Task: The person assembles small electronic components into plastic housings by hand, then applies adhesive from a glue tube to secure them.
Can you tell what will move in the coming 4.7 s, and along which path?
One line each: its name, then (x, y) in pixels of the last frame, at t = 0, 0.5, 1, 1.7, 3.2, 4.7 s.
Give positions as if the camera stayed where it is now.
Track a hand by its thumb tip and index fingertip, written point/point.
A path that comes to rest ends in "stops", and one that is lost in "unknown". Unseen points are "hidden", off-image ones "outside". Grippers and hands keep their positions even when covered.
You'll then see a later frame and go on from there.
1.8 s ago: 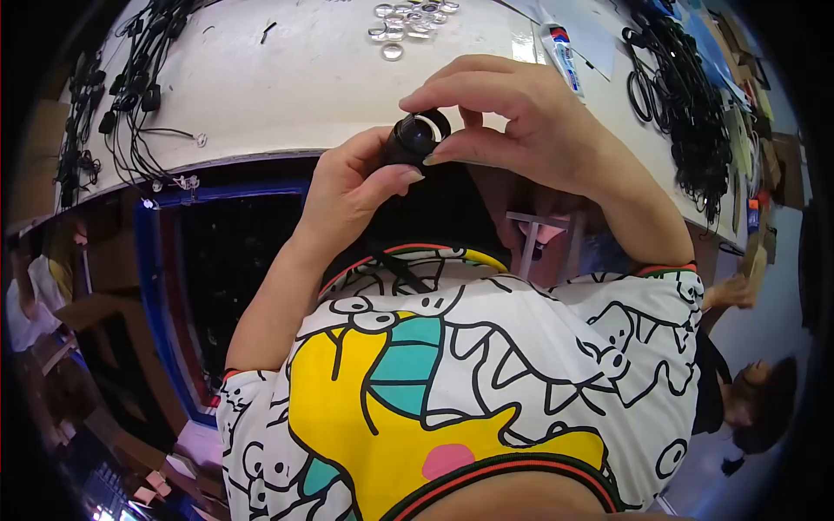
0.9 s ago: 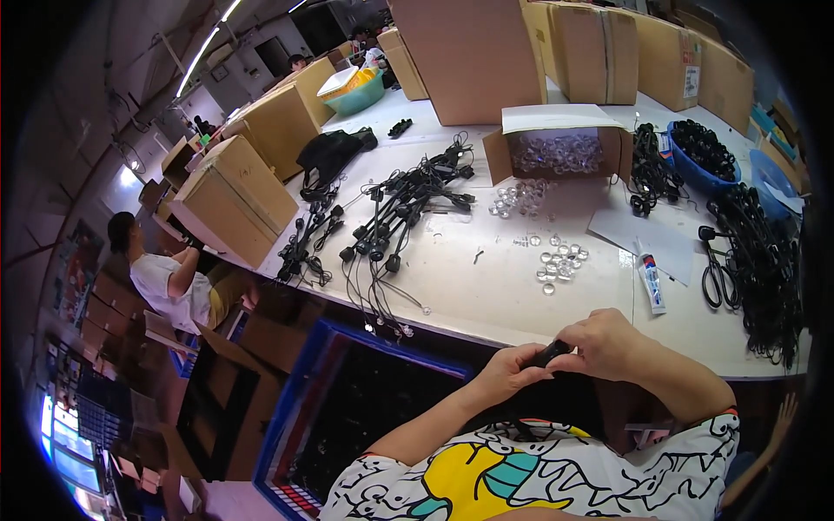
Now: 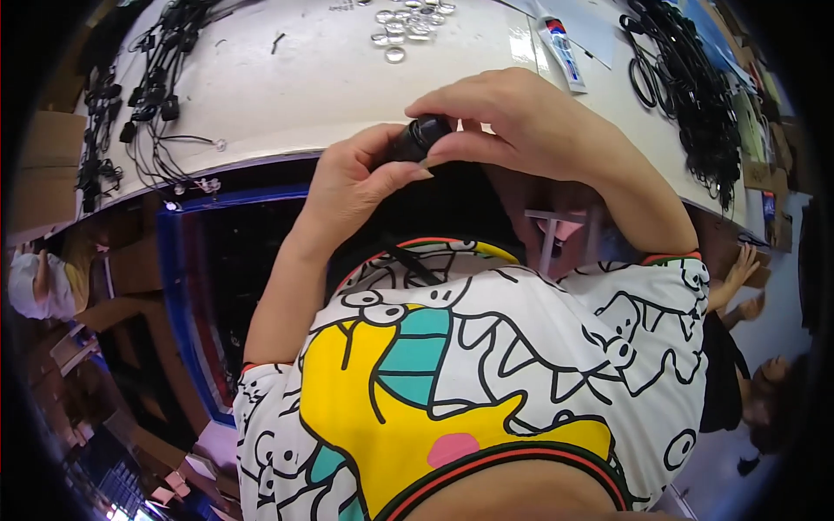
black gooseneck lamp with cable: (410, 143) (416, 143) (418, 146) (409, 148) (372, 116) (412, 151)
black ring cap: (433, 129) (437, 132) (434, 131) (432, 132) (456, 94) (426, 142)
left hand: (422, 172)/(422, 144) (425, 164)/(426, 141) (427, 170)/(431, 150) (427, 176)/(429, 148) (384, 131)/(393, 116) (423, 174)/(429, 151)
right hand: (448, 154)/(430, 117) (448, 152)/(428, 117) (446, 155)/(435, 114) (418, 163)/(425, 111) (468, 107)/(453, 76) (444, 173)/(424, 119)

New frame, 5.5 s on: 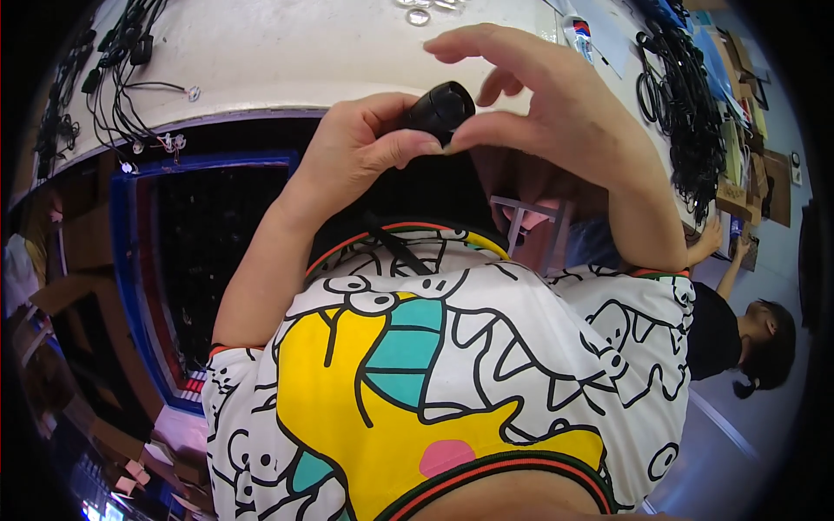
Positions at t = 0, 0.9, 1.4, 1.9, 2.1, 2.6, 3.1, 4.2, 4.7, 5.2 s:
black gooseneck lamp with cable: (427, 116) (333, 93) (255, 97) (441, 98) (574, 37) hidden hidden hidden hidden hidden
black ring cap: (452, 102) (344, 70) (248, 77) outside outside hidden hidden hidden hidden hidden
black gooseneck lamp with LED wire: hidden hidden hidden hidden hidden hidden hidden hidden (63, 92) (255, 83)
left hand: (440, 143)/(442, 124) (350, 117)/(352, 95) (282, 99)/(295, 66) (413, 16)/(455, 13) (487, 33)/outside outside outside (133, 27)/(126, 41) unknown
right hand: (459, 120)/(467, 86) (422, 177)/(416, 168) (408, 170)/(411, 157) (459, 191)/(447, 164) (593, 126)/(588, 87) (735, 129)/(738, 123) (754, 112)/(759, 106) (406, 15)/(398, 3) (417, 14)/outside (413, 115)/(414, 78)

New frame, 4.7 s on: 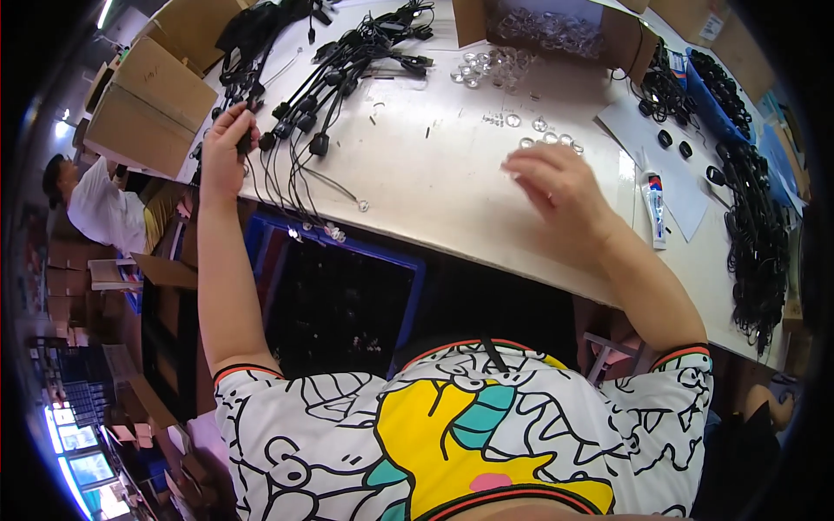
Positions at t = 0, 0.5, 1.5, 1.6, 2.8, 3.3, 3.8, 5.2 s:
black gooseneck lamp with LED wire: (245, 138) (427, 229) (405, 212) (403, 208) (527, 294) (509, 293) (508, 301) (508, 270)
left hand: (248, 114)/(253, 106) (353, 230)/(374, 214) (378, 246)/(402, 185) (371, 241)/(398, 179) (522, 299)/(530, 274) (486, 270)/(488, 265) (489, 288)/(490, 283) (495, 254)/(494, 258)
right hand: (522, 182)/(512, 171) (512, 266)/(515, 241) (508, 291)/(510, 266) (508, 292)/(508, 268) (508, 250)/(505, 248) (511, 280)/(511, 285) (514, 288)/(517, 291) (521, 276)/(519, 268)

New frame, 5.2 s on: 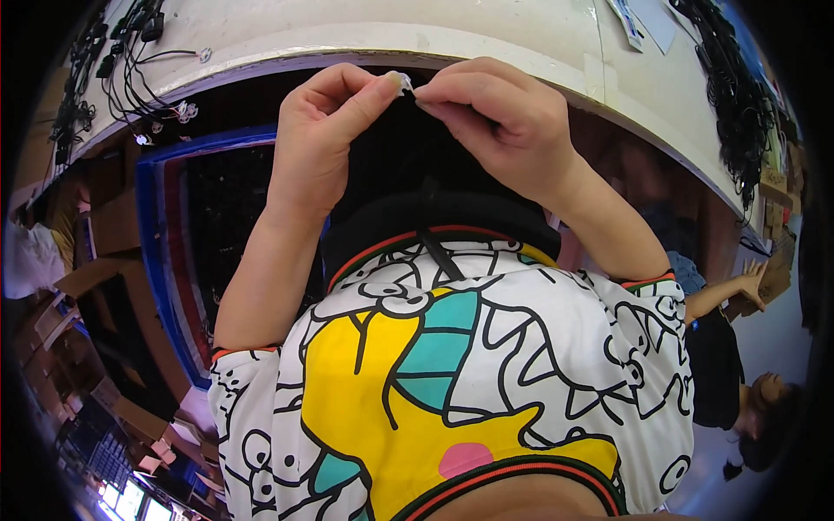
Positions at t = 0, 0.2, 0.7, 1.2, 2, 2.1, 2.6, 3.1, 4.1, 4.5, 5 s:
black gooseneck lamp with LED wire: (417, 104) (411, 101) (410, 103) (351, 94) (357, 66) (348, 66) (352, 100) (357, 140) (341, 106) (350, 122) (351, 89)
white glue tube: (625, 21) (625, 21) (625, 21) (625, 21) (620, 28) outside (467, 46) (451, 76) (427, 129) (426, 137) (484, 92)
left hand: (390, 86)/(391, 93) (384, 79)/(390, 89) (376, 91)/(387, 89) (360, 113)/(377, 80) (407, 69)/(405, 59) (411, 67)/(408, 56) (426, 108)/(420, 90) (425, 147)/(417, 133) (406, 110)/(402, 85) (418, 126)/(407, 103) (404, 108)/(371, 44)
right hand: (440, 110)/(433, 96) (440, 103)/(425, 92) (419, 93)/(406, 86) (446, 112)/(437, 104) outside/(612, 4) outside (441, 97)/(432, 45) (429, 83)/(423, 80) (412, 101)/(434, 98) (405, 123)/(433, 113) (473, 54)/(457, 74)

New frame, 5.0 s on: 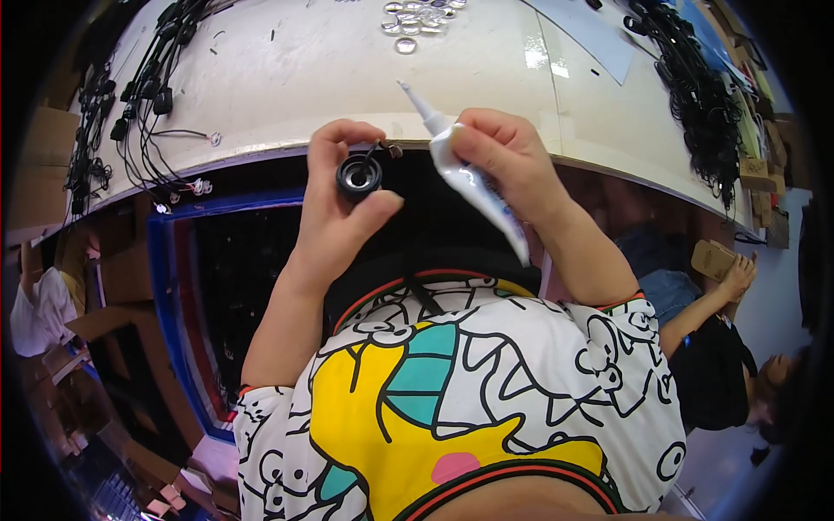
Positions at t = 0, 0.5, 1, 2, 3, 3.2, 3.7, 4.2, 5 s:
black gooseneck lamp with LED wire: (358, 177) (346, 188) (364, 199) (365, 184) (328, 121) (329, 122) (342, 131) (365, 173) (381, 177)
white glue tube: (469, 180) (547, 203) (501, 225) (489, 218) (570, 55) stops
left hand: (404, 194)/(370, 132) (380, 187)/(380, 187) (414, 207)/(392, 199) (409, 197)/(387, 177) (355, 147)/(348, 56) (339, 133)/(329, 57) (357, 147)/(338, 76) (318, 134)/(366, 135) (354, 166)/(389, 155)
right hand: (458, 140)/(446, 156) (527, 148)/(505, 176) (456, 170)/(460, 215) (428, 187)/(430, 212) (406, 229)/(393, 187) (390, 224)/(379, 203) (397, 225)/(394, 222) (390, 202)/(407, 198) (398, 207)/(408, 202)

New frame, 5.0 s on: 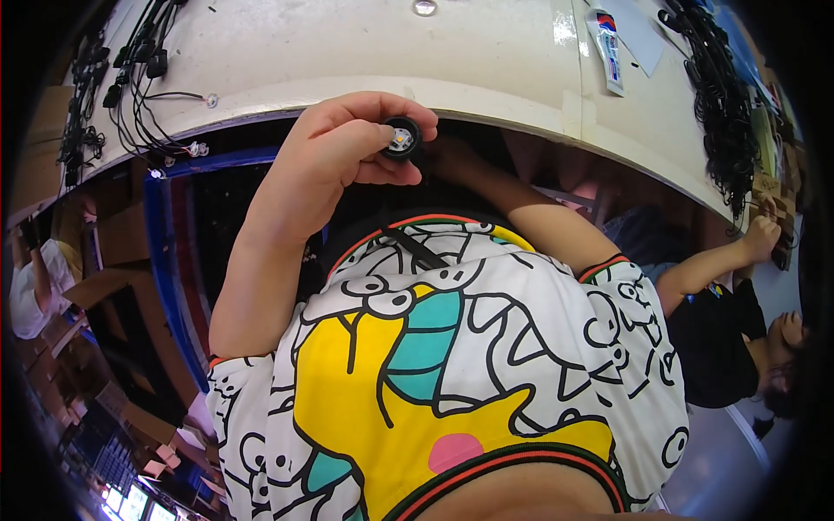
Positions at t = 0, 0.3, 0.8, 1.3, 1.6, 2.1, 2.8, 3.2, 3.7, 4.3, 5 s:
black gooseneck lamp with LED wire: (399, 138) (360, 128) (332, 103) (383, 86) (403, 91) (360, 102) (329, 119) (386, 123) (403, 133) (440, 139) (439, 135)
clear round lens: (425, 7) (425, 7) (417, 11) (393, 66) (411, 75) (361, 95) (328, 112) (391, 111) hidden hidden hidden
black ring cap: outside outside outside outside outside outside (456, 39) (412, 96) (427, 108) (476, 103) (457, 117)
left hand: (387, 133)/(422, 122) (361, 127)/(395, 113) (360, 138)/(370, 71) (404, 114)/(409, 64) (427, 123)/(433, 91) (367, 135)/(388, 107) (343, 147)/(371, 118) (398, 147)/(410, 128) (427, 158)/(427, 129) (459, 175)/(441, 145) (460, 154)/(447, 122)
right hand: (409, 165)/(419, 161) (462, 167)/(462, 159) (423, 15)/(422, 1) (420, 69)/(405, 45) (437, 82)/(421, 61) outside (461, 29)/(466, 20) (436, 112)/(407, 72) (445, 129)/(430, 88) (476, 133)/(464, 104) (465, 134)/(477, 109)

